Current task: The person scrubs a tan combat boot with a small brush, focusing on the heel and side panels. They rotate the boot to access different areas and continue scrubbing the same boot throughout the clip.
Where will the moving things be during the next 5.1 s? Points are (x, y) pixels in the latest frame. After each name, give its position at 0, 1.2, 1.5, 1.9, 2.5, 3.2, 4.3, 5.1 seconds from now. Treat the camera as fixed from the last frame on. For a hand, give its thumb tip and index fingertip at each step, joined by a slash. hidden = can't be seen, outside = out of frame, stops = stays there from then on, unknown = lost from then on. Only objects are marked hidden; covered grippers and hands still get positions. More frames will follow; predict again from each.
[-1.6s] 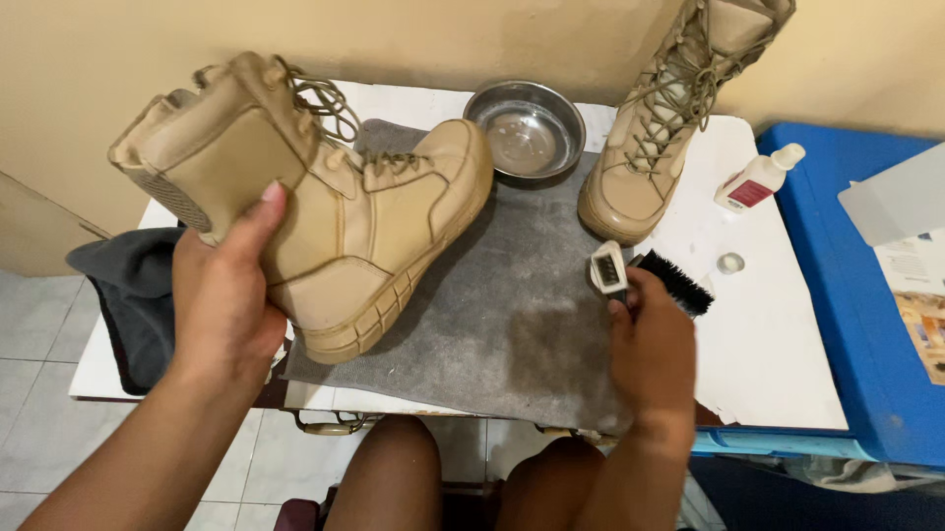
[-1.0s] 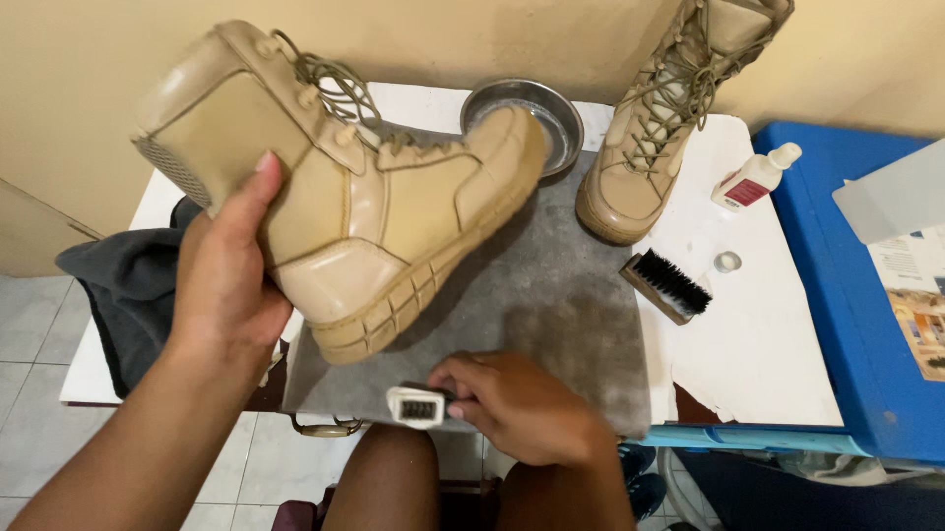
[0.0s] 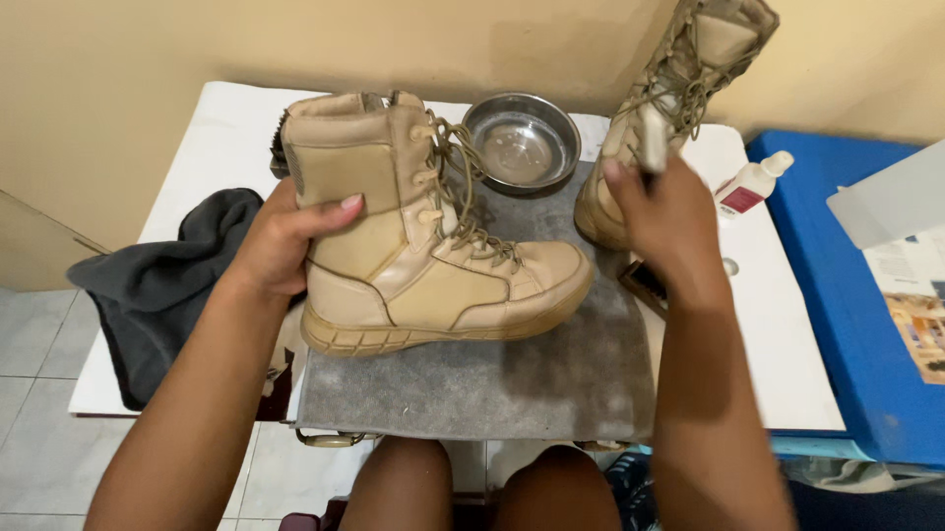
tan combat boot: (406, 248) (402, 230) (400, 217) (395, 200) (449, 212) (454, 214) (386, 222) (359, 155)
small brush with white head and black handle: (653, 159) (596, 87) (598, 86) (638, 150) (585, 285) (564, 315) (619, 269) (582, 330)
stainless steel bowl: (520, 143) (524, 113) stops
left hand: (374, 194)/(376, 159) (358, 184)/(371, 159) (347, 169)/(360, 153) (375, 161)/(364, 150) (473, 226)/(478, 165) (447, 171)/(438, 157) (365, 197)/(342, 167) (329, 122)/(339, 85)
right hand: (603, 162)/(633, 190) (565, 106)/(577, 118) (580, 103)/(601, 109) (605, 135)/(628, 166) (583, 279)/(571, 254) (582, 302)/(576, 258) (617, 307)/(611, 232) (587, 313)/(569, 338)

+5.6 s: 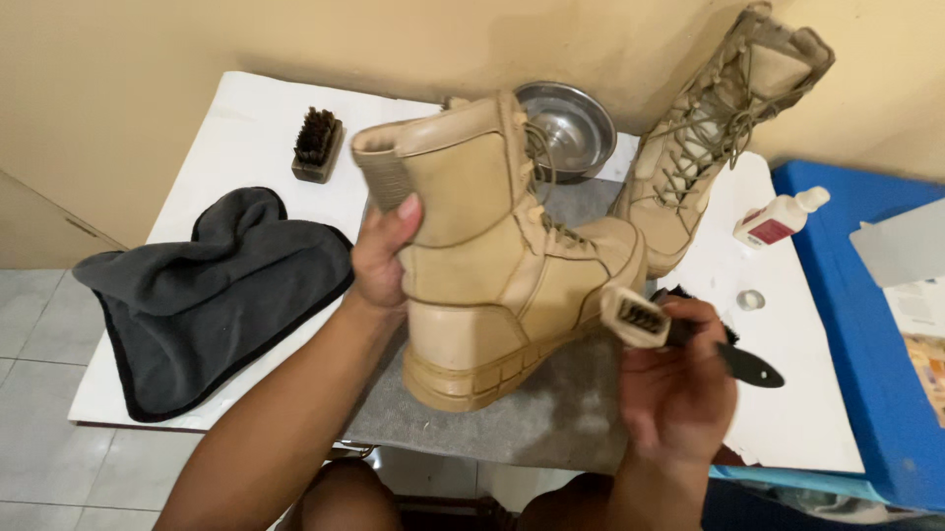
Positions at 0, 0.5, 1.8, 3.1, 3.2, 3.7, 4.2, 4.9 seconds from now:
tan combat boot: (487, 258) (450, 241) (444, 238) (498, 242) (496, 239) (478, 230) (482, 235) (526, 213)
small brush with white head and black handle: (691, 336) (747, 338) (860, 38) (652, 359) (652, 356) (652, 333) (646, 329) (692, 341)
tan combat boot: (709, 140) (709, 140) (734, 148) (738, 167) stops
left hand: (416, 203)/(424, 145) (365, 176)/(397, 141) (357, 166)/(399, 148) (439, 195)/(464, 156) (434, 185)/(458, 156) (419, 168)/(440, 136) (414, 201)/(416, 150) (486, 205)/(465, 169)
right hand: (702, 341)/(674, 313) (752, 308)/(725, 297) (808, 47)/(841, 50) (710, 344)/(613, 337) (707, 344)/(620, 337) (656, 308)/(646, 289) (647, 300)/(636, 282) (710, 324)/(691, 301)

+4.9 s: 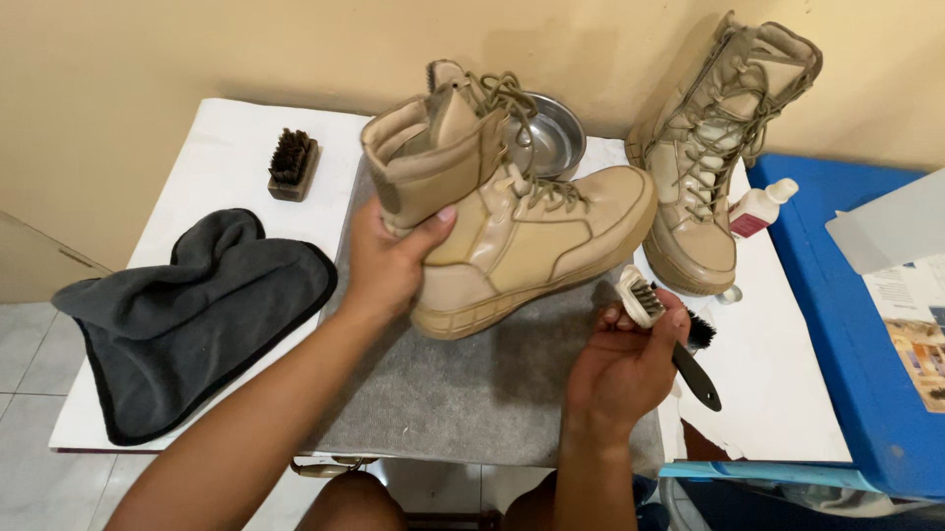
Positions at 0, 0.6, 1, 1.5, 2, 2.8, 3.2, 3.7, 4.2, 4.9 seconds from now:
tan combat boot: (495, 218) (506, 234) (510, 230) (514, 227) (512, 227) (515, 230) (515, 229) (516, 232) (517, 229) (524, 233)
small brush with white head and black handle: (667, 336) (634, 331) (567, 349) (548, 356) (552, 350) (536, 367) (542, 367) (538, 373) (535, 369) (551, 365)
left hand: (454, 212)/(433, 179) (484, 222)/(466, 194) (489, 232)/(492, 203) (493, 236)/(496, 205) (494, 230)/(497, 209) (497, 238)/(497, 213) stops
right hand: (683, 319)/(664, 296) (610, 307)/(612, 294) (511, 344)/(527, 315) (474, 334)/(488, 310) (490, 324)/(491, 303) (485, 334)/(487, 311) (483, 337)/(485, 316) (484, 339)/(486, 321) (490, 335)/(494, 317) (504, 338)/(508, 323)

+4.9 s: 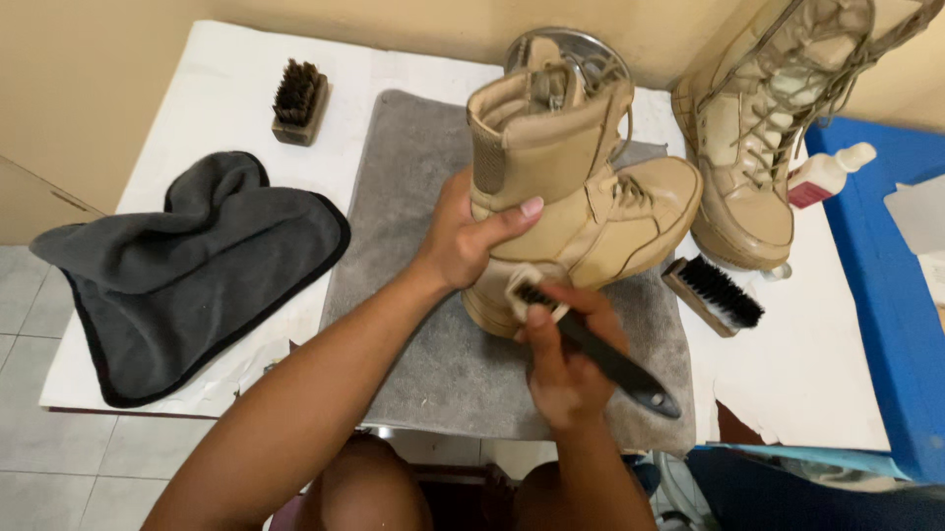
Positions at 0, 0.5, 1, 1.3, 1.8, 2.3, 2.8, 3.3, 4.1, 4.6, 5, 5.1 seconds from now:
small brush with white head and black handle: (591, 342) (572, 357) (582, 349) (579, 350) (581, 343) (584, 350) (580, 347) (589, 345) (585, 352) (569, 359) (553, 351) (583, 349)
right hand: (538, 310)/(543, 293) (515, 311)/(523, 302) (525, 314)/(525, 303) (519, 315)/(519, 305) (529, 306)/(530, 294) (508, 325)/(531, 297) (518, 305)/(532, 285) (519, 310)/(530, 294) (539, 289)/(540, 289) (510, 318)/(516, 304) (487, 328)/(490, 313) (507, 316)/(513, 304)

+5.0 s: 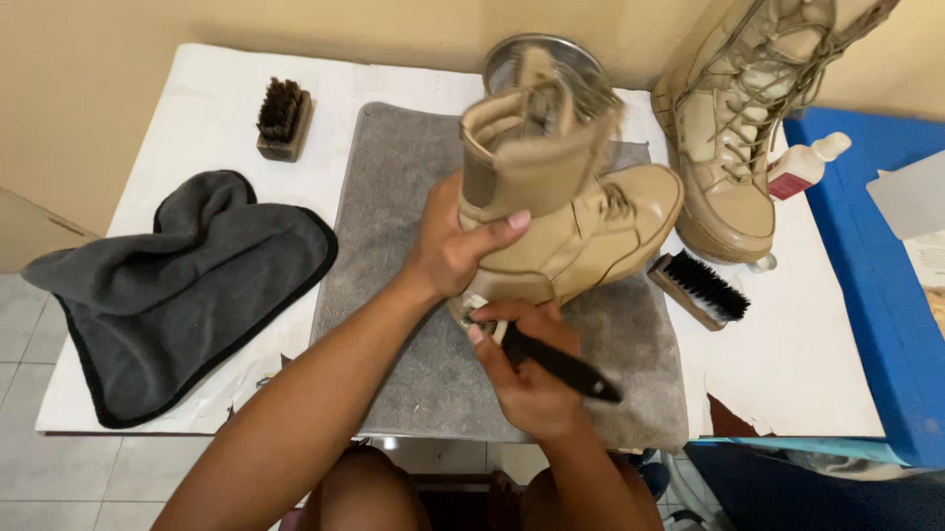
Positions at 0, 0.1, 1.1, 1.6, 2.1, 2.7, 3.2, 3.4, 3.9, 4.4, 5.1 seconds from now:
tan combat boot: (549, 199) (553, 195) (547, 194) (553, 199) (553, 198) (544, 194) (538, 189) (535, 188) (533, 188) (534, 190) (532, 197)
small brush with white head and black handle: (540, 351) (569, 348) (557, 349) (547, 352) (563, 348) (602, 351) (527, 410) (489, 447) (484, 416) (493, 456) (632, 393)
left hand: (524, 217)/(530, 186) (532, 208)/(526, 179) (524, 201)/(525, 176) (531, 208)/(529, 182) (532, 214)/(529, 179) (522, 199)/(521, 178) (506, 199)/(521, 166) (504, 194)/(517, 162) (502, 196)/(518, 166) (504, 198)/(519, 166) (506, 218)/(516, 162)
right hand: (474, 332)/(477, 317) (493, 319)/(498, 307) (497, 320)/(498, 314) (485, 324)/(485, 314) (494, 343)/(495, 326) (569, 327)/(559, 293) (491, 395)/(441, 364) (448, 423)/(411, 402) (449, 402)/(416, 356) (463, 434)/(421, 380) (637, 379)/(560, 365)

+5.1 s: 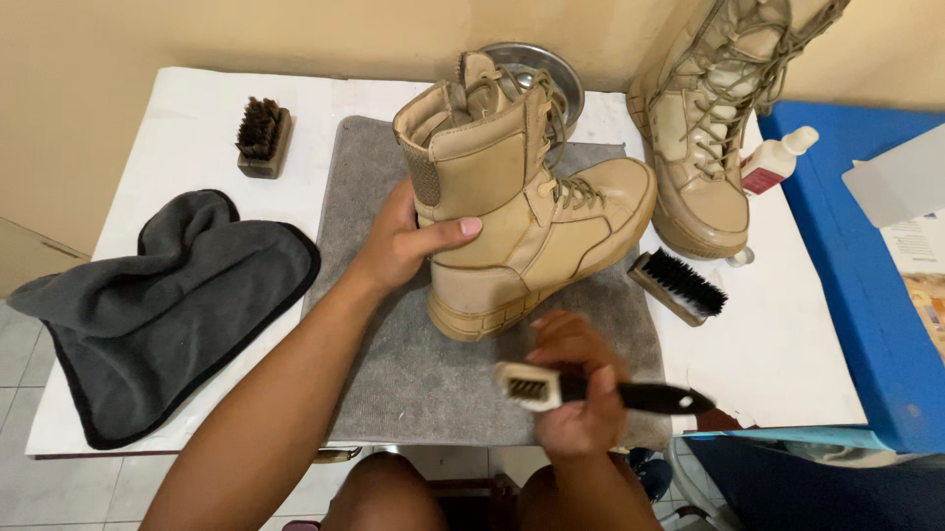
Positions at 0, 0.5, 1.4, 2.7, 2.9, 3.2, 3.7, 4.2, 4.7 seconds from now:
tan combat boot: (502, 204) (510, 223) (413, 237) (383, 186) (377, 189) (382, 209) (377, 208) (388, 213) (389, 213)
small brush with white head and black handle: (602, 391) (644, 359) (625, 326) (552, 261) (546, 270) (558, 265) (538, 207) (553, 240) (467, 334)
left hand: (477, 226)/(485, 170) (474, 242)/(487, 188) (461, 231)/(419, 196) (409, 128)/(386, 133) (387, 137)/(379, 150) (392, 170)/(385, 169) (384, 172)/(382, 166) (398, 201)/(381, 159) (405, 206)/(397, 175)
right hand: (606, 377)/(534, 367) (664, 337)/(604, 338) (651, 298)/(610, 287) (522, 237)/(501, 225) (506, 255)/(497, 245) (505, 255)/(505, 239) (513, 234)/(536, 138) (563, 237)/(558, 186) (464, 332)/(465, 339)

